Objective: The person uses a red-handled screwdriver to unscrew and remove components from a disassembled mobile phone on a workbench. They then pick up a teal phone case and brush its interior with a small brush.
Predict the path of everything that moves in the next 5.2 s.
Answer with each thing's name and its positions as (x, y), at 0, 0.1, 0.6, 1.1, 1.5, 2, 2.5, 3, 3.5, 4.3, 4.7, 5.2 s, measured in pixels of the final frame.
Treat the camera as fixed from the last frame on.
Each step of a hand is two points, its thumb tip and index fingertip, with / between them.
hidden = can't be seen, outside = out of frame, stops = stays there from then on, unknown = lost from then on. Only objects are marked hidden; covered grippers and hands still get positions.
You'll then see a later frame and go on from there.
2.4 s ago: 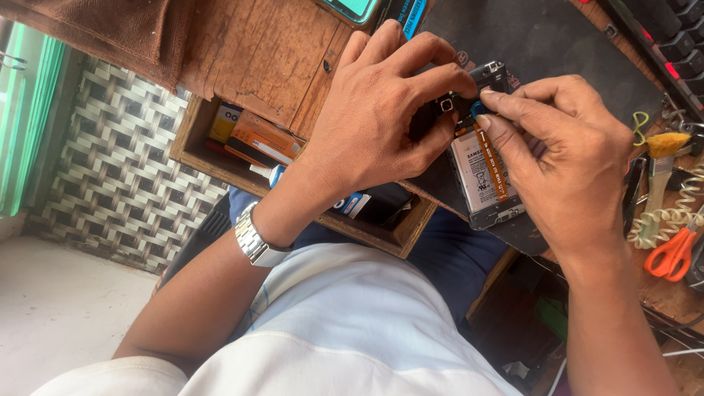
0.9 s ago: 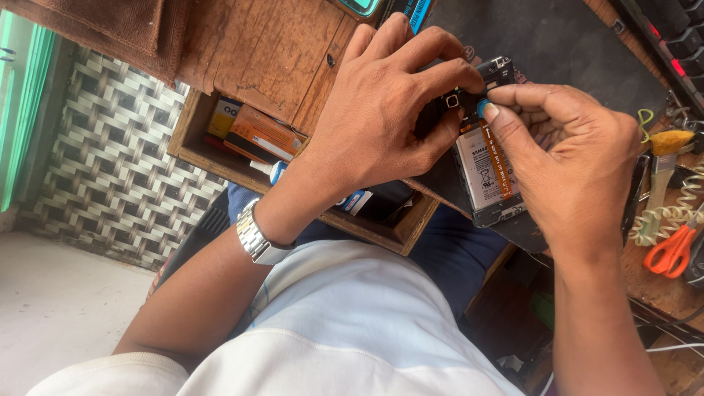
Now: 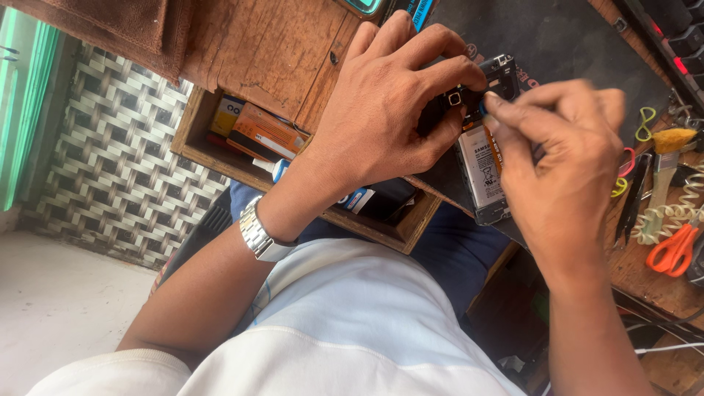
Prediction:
disassembled mobile phone: (484, 143) (484, 142) (485, 142) (482, 141) (483, 139) (480, 137) (482, 143) (482, 151) (491, 155) (497, 162) stops
red-handled screwdriver: hidden hidden hidden hidden (566, 107) (568, 165) (571, 163) (561, 148) stops
left hand: (455, 117)/(473, 86) (451, 118)/(472, 85) (457, 114)/(471, 85) (448, 114)/(464, 86) (442, 109)/(460, 86) (430, 113)/(463, 99) (435, 115)/(472, 103) (438, 115)/(487, 107) (447, 105)/(491, 78) (452, 110)/(488, 73) (442, 112)/(488, 64) (439, 113)/(489, 69)
right hand: (490, 113)/(493, 107) (497, 119)/(491, 116) (513, 136)/(490, 104) (512, 150)/(485, 107) (524, 130)/(531, 99) (549, 138)/(557, 126) (558, 132)/(574, 119) (568, 132)/(571, 121) (567, 131)/(570, 121) (527, 137)/(566, 111) stops

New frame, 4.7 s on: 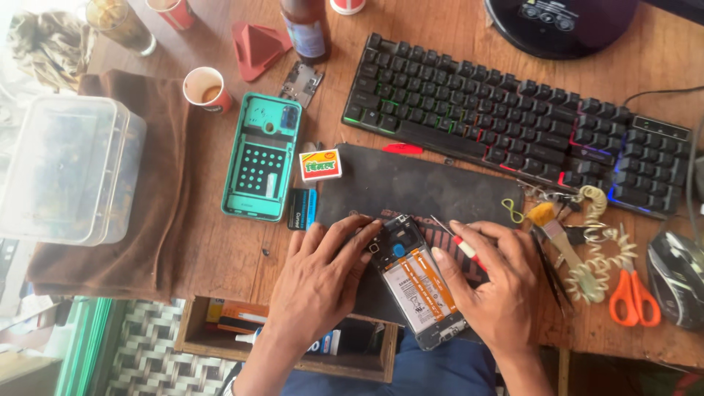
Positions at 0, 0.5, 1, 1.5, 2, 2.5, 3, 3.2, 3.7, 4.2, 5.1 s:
left hand: (363, 258)/(377, 218) (361, 260)/(379, 221) (363, 251)/(378, 222) stops
right hand: (439, 253)/(457, 224) (440, 249)/(455, 227) (444, 241)/(454, 224) stops

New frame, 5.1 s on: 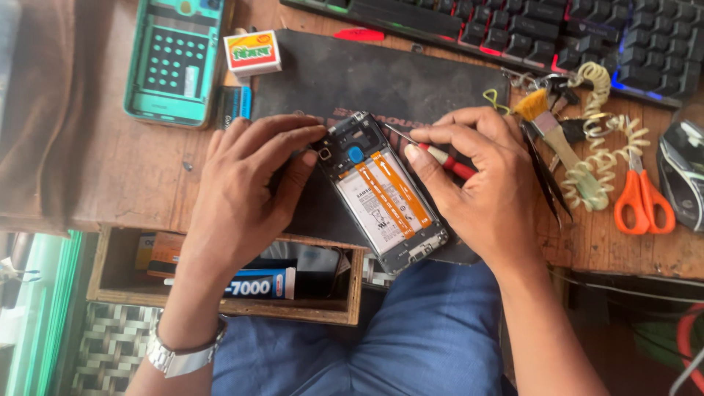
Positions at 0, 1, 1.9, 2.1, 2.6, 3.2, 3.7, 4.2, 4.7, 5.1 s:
wooden drawer: (228, 274) (228, 274) (228, 274) (228, 274) (231, 276) (238, 252) (252, 225) hidden hidden hidden
left hand: (311, 154)/(319, 131) (303, 152)/(316, 130) (293, 159)/(307, 147) (295, 159)/(310, 140) (300, 316)/(276, 253) (298, 266)/(247, 196) (282, 217)/(259, 175) (215, 323)/(166, 282) (184, 381)/(140, 358) (177, 387)/(131, 365)
right hand: (413, 151)/(417, 132) (413, 150)/(413, 134) (412, 149)/(416, 140) (411, 147)/(414, 138) (412, 148)/(415, 139) (414, 147)/(416, 139) (489, 154)/(514, 131) (302, 335)/(286, 319) (345, 270)/(339, 257) (338, 286)/(337, 275)

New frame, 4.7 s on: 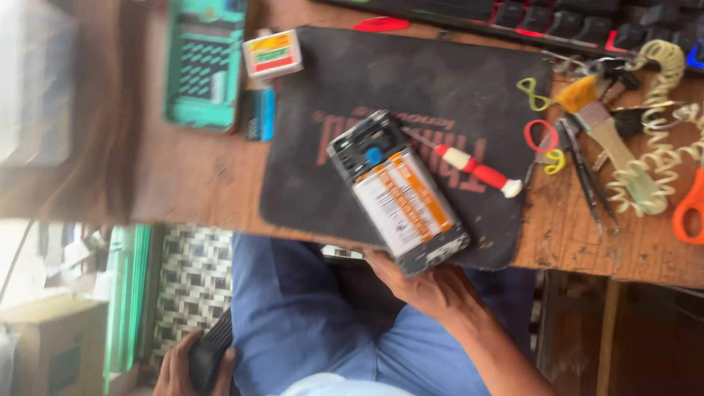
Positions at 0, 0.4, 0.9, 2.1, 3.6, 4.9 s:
red-handled screwdriver: (466, 165) (466, 165) (466, 165) (533, 112) (451, 58) (446, 65)
left hand: (234, 346)/(198, 324) (229, 350)/(192, 328) (212, 327)/(198, 322) (344, 125)/(354, 111) (363, 141)/(377, 109) (361, 138)/(375, 107)
right hand: (375, 258)/(369, 245) (367, 273)/(367, 262) (350, 313)/(342, 301) (521, 125)/(533, 114) (432, 71)/(449, 10) (421, 75)/(434, 24)

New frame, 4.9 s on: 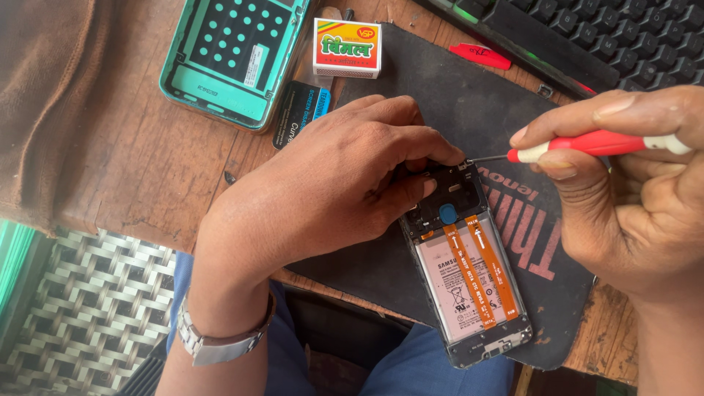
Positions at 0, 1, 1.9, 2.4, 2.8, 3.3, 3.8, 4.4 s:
red-handled screwdriver: (583, 145) (584, 143) (587, 126) (567, 116) (576, 136) (569, 139) (564, 135) (696, 212)
right hand: (544, 145)/(594, 96) (531, 144)/(574, 107) (507, 144)/(547, 114) (503, 127)/(550, 112) (492, 143)/(533, 116) (499, 155)/(547, 135) (503, 148)/(536, 126) (579, 173)/(578, 167)

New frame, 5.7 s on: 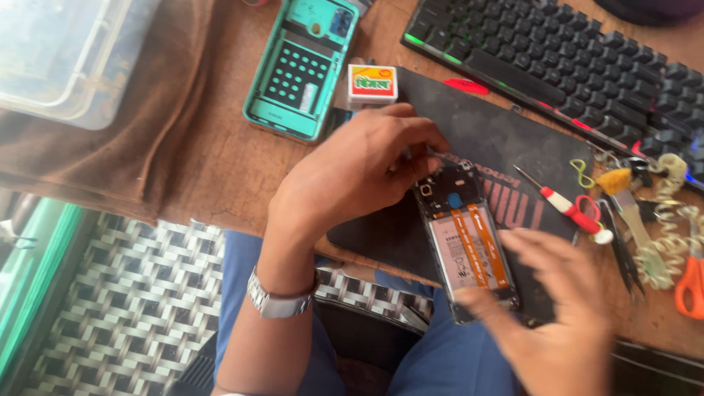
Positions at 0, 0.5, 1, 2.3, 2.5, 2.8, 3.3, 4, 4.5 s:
left hand: (431, 166)/(435, 152) (473, 209)/(454, 176) (463, 207)/(455, 180) (461, 213)/(443, 197) (460, 213)/(446, 193) (459, 212)/(444, 194) (461, 208)/(446, 192) (464, 212)/(455, 191) (464, 212)/(452, 190)
right hand: (458, 287)/(504, 230) (349, 67)/(347, 46) (340, 64)/(346, 54) (460, 117)/(460, 110) (451, 126)/(463, 121) (457, 117)/(464, 110) (351, 66)/(345, 52) (331, 70)/(320, 52) (337, 73)/(332, 56)

